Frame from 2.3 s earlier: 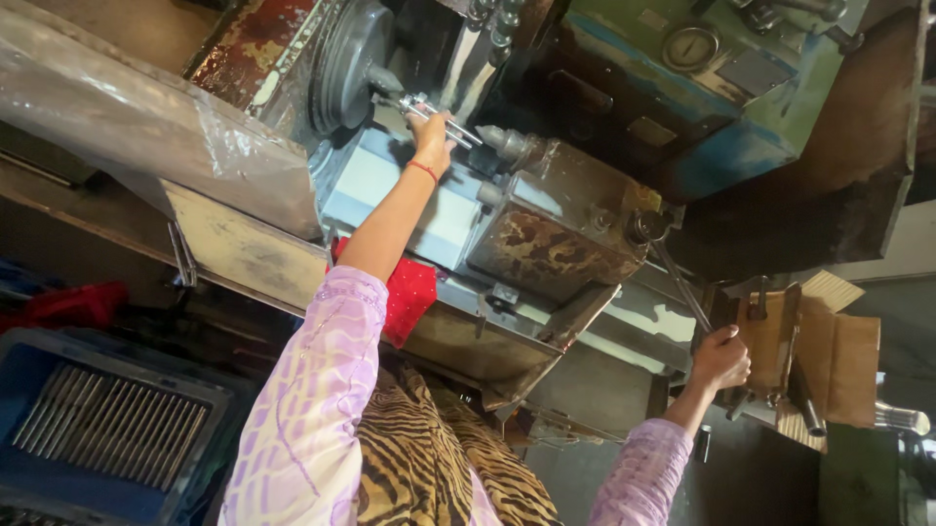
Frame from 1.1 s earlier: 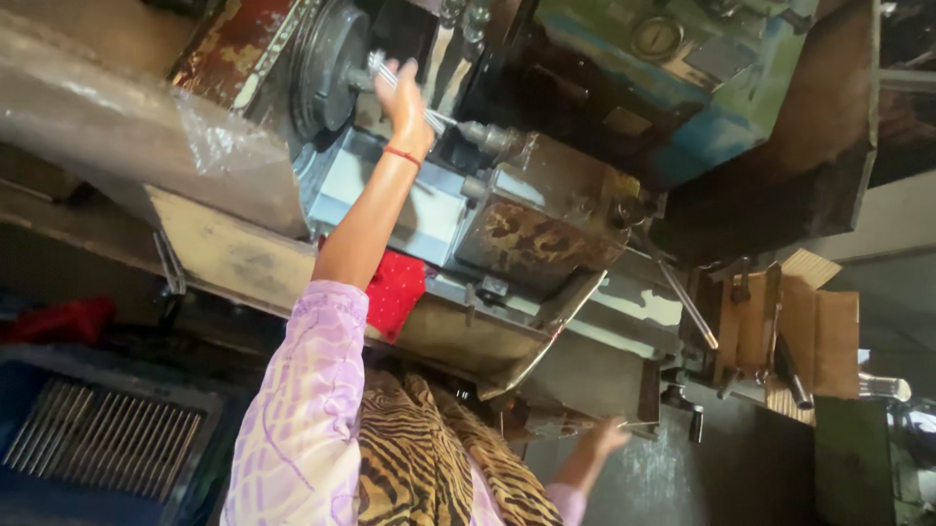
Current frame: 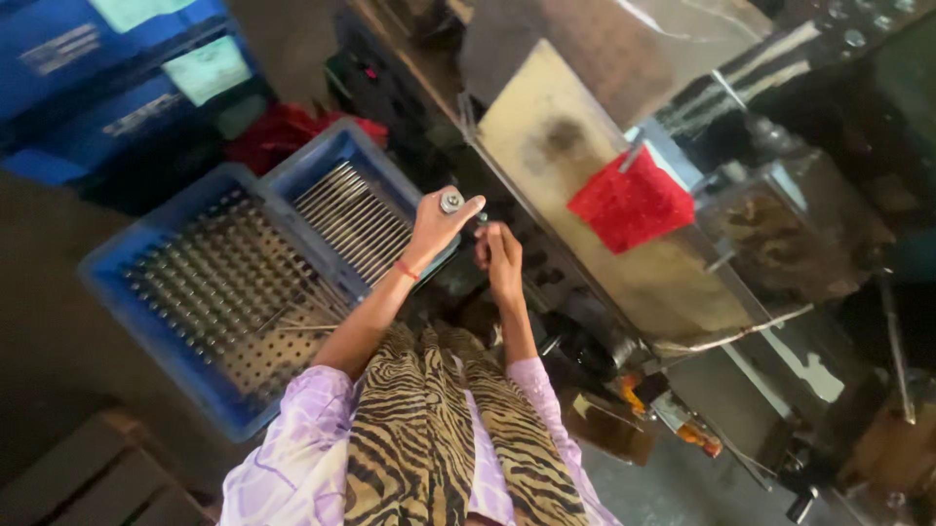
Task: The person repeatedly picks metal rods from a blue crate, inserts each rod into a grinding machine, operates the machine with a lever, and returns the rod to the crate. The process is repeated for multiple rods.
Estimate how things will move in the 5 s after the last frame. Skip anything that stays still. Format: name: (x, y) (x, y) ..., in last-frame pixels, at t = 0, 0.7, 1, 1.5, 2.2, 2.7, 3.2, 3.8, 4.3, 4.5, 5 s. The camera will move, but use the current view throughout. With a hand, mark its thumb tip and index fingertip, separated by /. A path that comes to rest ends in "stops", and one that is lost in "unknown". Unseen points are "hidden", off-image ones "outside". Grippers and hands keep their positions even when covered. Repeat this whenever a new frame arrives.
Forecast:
steel rod: (449, 206) (362, 236) (373, 221) (397, 265) (392, 296) stops
steel rod: hidden hidden hidden hidden (314, 322) (399, 283) (436, 316) (444, 302) (449, 335) (454, 323) (450, 333)
metal ring clamp with screw: (456, 205) (380, 227) (390, 215) (541, 218) (505, 278) (433, 271) (448, 311) (458, 297) (465, 327) (469, 316) (466, 326)
left hand: (480, 199)/(456, 215) (398, 209)/(387, 236) (409, 204)/(407, 218) (425, 245)/(427, 235) (323, 317)/(327, 305) (406, 287)/(403, 255) (452, 331)/(455, 302) (471, 312)/(470, 302) (481, 346)/(474, 329) (481, 335)/(480, 324) (476, 344)/(473, 335)
right hand: (496, 217)/(479, 230) (432, 223)/(412, 224) (418, 222)/(423, 214) (563, 254)/(562, 248) (527, 303)/(526, 296) (465, 289)/(462, 280) (486, 310)/(472, 311) (487, 325)/(496, 322) (497, 358)/(499, 352) (487, 346)/(495, 346) (491, 382)/(510, 390)

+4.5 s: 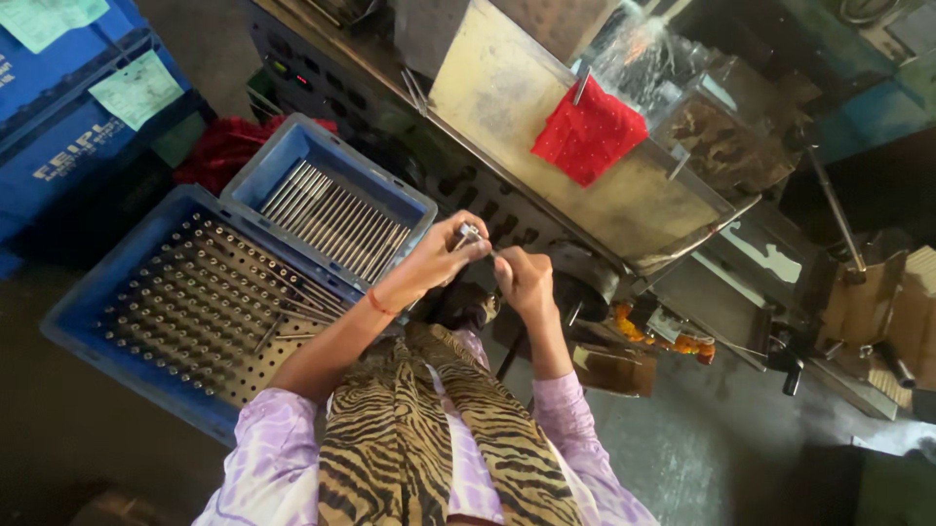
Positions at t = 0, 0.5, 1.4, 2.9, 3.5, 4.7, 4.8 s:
metal machine lever: (837, 209) (837, 209) (837, 209) (850, 178) (844, 177) stops
steel rod: (459, 243) (460, 247) (375, 285) (649, 51) (641, 60) stops
metal ring clamp with screw: (471, 234) (472, 240) (376, 252) (653, 12) hidden hidden hidden
left hand: (488, 247)/(483, 238) (486, 250)/(481, 245) (378, 232)/(370, 246) outside (670, 5)/(653, 1) stops
right hand: (495, 257)/(500, 260) (507, 286)/(525, 292) (498, 281)/(511, 291) (873, 206)/(856, 237) stops

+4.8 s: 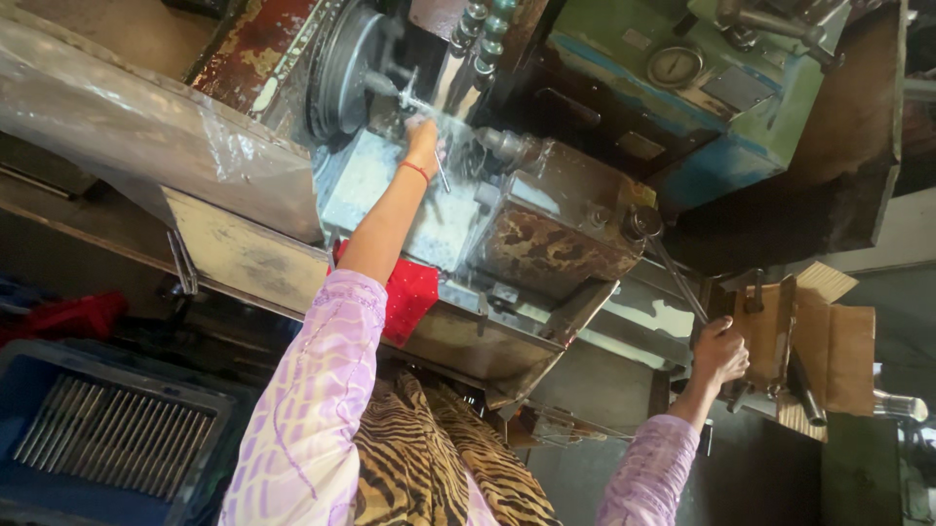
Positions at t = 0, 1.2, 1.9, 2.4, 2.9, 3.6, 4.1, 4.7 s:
metal machine lever: (682, 285) (680, 279) (676, 288) (683, 306) stops
steel rod: (437, 113) (454, 126) (420, 117) (430, 105) (309, 270) (55, 486) outside outside
steel rod: (437, 164) (461, 128) (433, 115) (439, 119) (439, 119) (439, 119) hidden hidden
metal ring clamp with screw: hidden (428, 96) (401, 98) (394, 110) (385, 123) (385, 123) hidden hidden
metal ring clamp with screw: (407, 95) (421, 99) (391, 103) (404, 60) (319, 252) (62, 476) (31, 517) (28, 515)
left hand: (438, 106)/(431, 98) (459, 89)/(441, 83) (426, 84)/(401, 75) (435, 57)/(425, 53) (354, 263)/(346, 272) (102, 430)/(109, 465) (51, 467)/(60, 507) (59, 476)/(90, 491)
right hand: (733, 304)/(721, 333) (734, 305)/(723, 326) (720, 315)/(711, 338) (606, 402)/(609, 405) (546, 437)/(536, 426) (134, 445)/(137, 466) (113, 460)/(92, 467) (97, 459)/(93, 459)

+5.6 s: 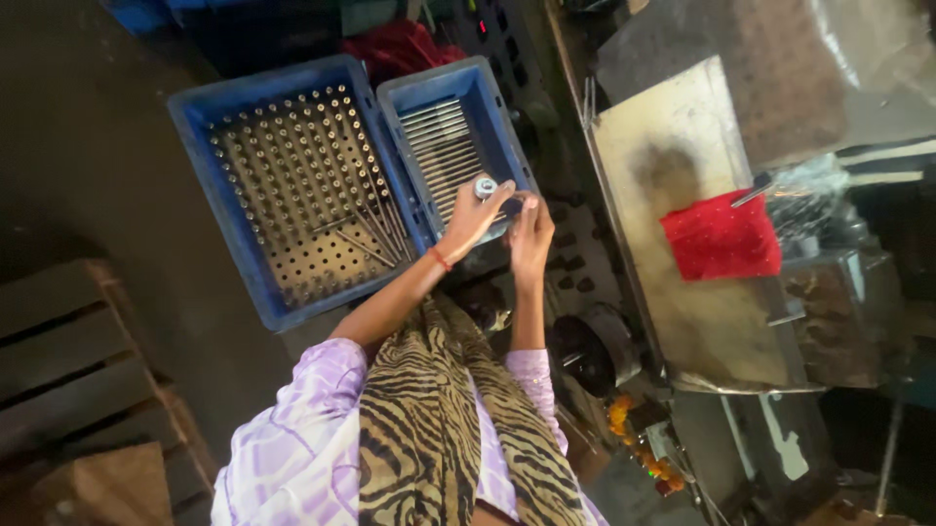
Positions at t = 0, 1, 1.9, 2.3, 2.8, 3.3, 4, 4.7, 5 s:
steel rod: (484, 191) (484, 218) (479, 233) (479, 233) (479, 233) hidden hidden hidden hidden
steel rod: hidden hidden (331, 234) (517, 242) (540, 257) (547, 245) (518, 278) (560, 289) (571, 272)
metal ring clamp with screw: (488, 190) (612, 243) (555, 275) (539, 237) (549, 257) (553, 243) (561, 252) (563, 288) (573, 270)
left hand: (509, 183)/(497, 200) (490, 213)/(498, 202) (345, 244)/(331, 241) (529, 252)/(545, 219) (557, 271)/(562, 247) (577, 258)/(569, 248) (575, 274)/(569, 271) (586, 310)/(573, 299) (599, 290)/(590, 284)
right hand: (529, 197)/(512, 196) (623, 269)/(625, 270) (567, 295)/(574, 292) (563, 266)/(560, 256) (570, 290)/(569, 281) (591, 281)/(566, 279) (587, 289)/(572, 291) (592, 327)/(570, 317) (599, 316)/(569, 323)

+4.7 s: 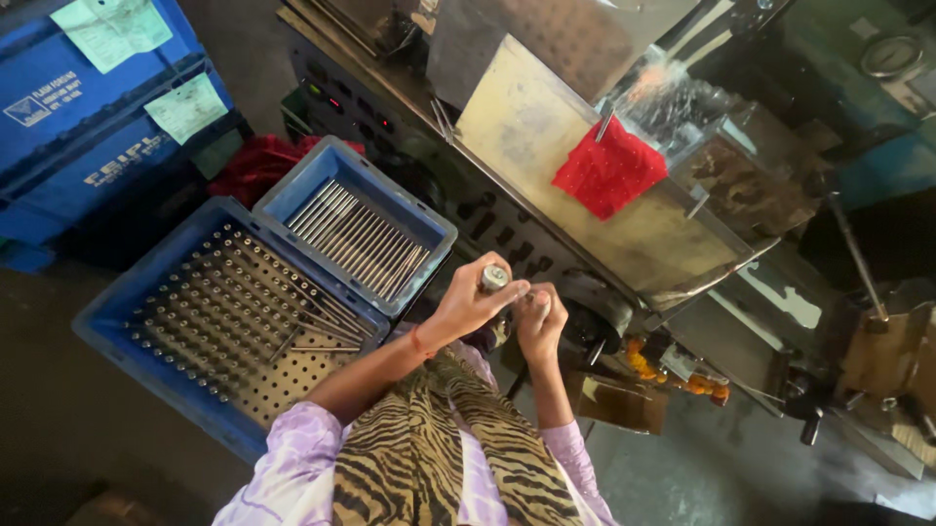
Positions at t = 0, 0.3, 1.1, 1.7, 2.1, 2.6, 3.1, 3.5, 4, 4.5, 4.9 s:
metal machine lever: (858, 259) (858, 259) (858, 259) (858, 259) (858, 259) (864, 242) (847, 247) (854, 244) (854, 238) (855, 235) (862, 230)
steel rod: (491, 281) (489, 261) (497, 272) (586, 228) (670, 194) (700, 108) (680, 85) (695, 84) (685, 60) stops
metal ring clamp with screw: hidden hidden hidden hidden hidden (655, 40) (655, 40) (675, 44) (651, 46) stops
metal ring clamp with screw: (497, 278) (496, 257) (532, 246) (620, 201) (699, 175) (708, 77) (678, 59) (695, 52) (668, 38) stops
left hand: (523, 286)/(507, 282) (521, 263)/(513, 262) (549, 251)/(540, 259) (640, 215)/(627, 213) (720, 193)/(704, 192) (739, 68)/(727, 70) (701, 48)/(687, 36) (716, 42)/(699, 39) (695, 39)/(671, 30) (697, 29)/(671, 22) (694, 31)/(667, 23)
right hand: (541, 296)/(523, 298) (544, 283)/(526, 304) (538, 282)/(550, 284) (623, 251)/(621, 266) (706, 220)/(707, 223) (886, 222)/(879, 240) (887, 268)/(869, 292) (900, 268)/(884, 288) (901, 266)/(882, 287) (889, 265)/(871, 286) (893, 266)/(881, 291)

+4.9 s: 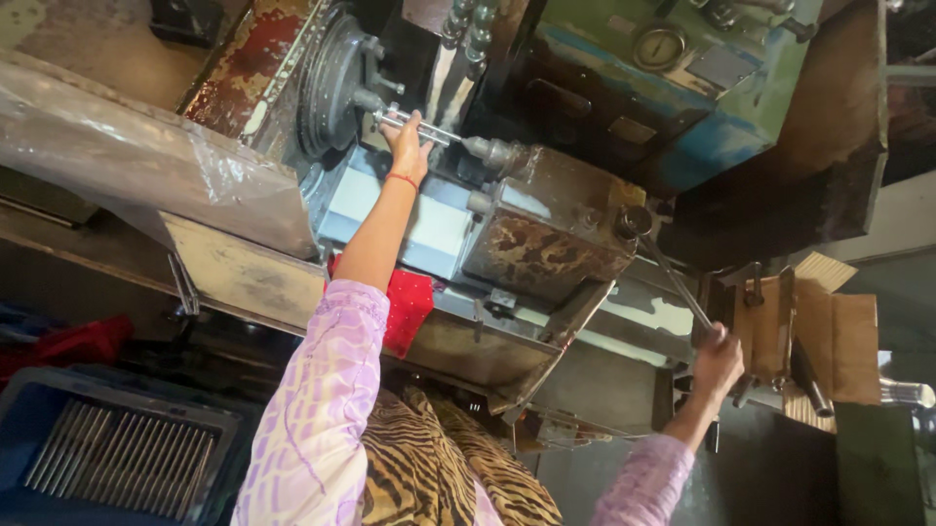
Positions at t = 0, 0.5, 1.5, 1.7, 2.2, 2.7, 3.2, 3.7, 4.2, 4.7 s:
metal machine lever: (677, 288) (677, 309) (677, 309) hidden hidden hidden hidden hidden hidden hidden
steel rod: (412, 130) (367, 188) (96, 459) (83, 478) outside (79, 508) outside hidden hidden hidden
steel rod: (427, 127) (401, 149) hidden hidden hidden hidden hidden hidden hidden hidden
metal ring clamp with screw: (386, 120) (368, 171) (104, 448) (92, 467) outside (85, 491) (216, 477) (248, 480) (235, 493) (238, 495)
metal ring clamp with screw: (395, 113) (366, 137) hidden hidden hidden hidden hidden hidden hidden hidden
left hand: (420, 101)/(392, 93) (393, 190)/(388, 206) (113, 438)/(120, 465) (97, 462)/(109, 482) outside (87, 514)/(98, 505) outside outside outside outside
right hand: (722, 312)/(723, 332) (545, 450)/(545, 446) (135, 455)/(140, 472) (125, 469)/(124, 485) (112, 509)/(103, 512) outside/(96, 505) (239, 510)/(245, 493) (269, 505)/(273, 489) (252, 514)/(256, 498) (256, 519)/(256, 502)

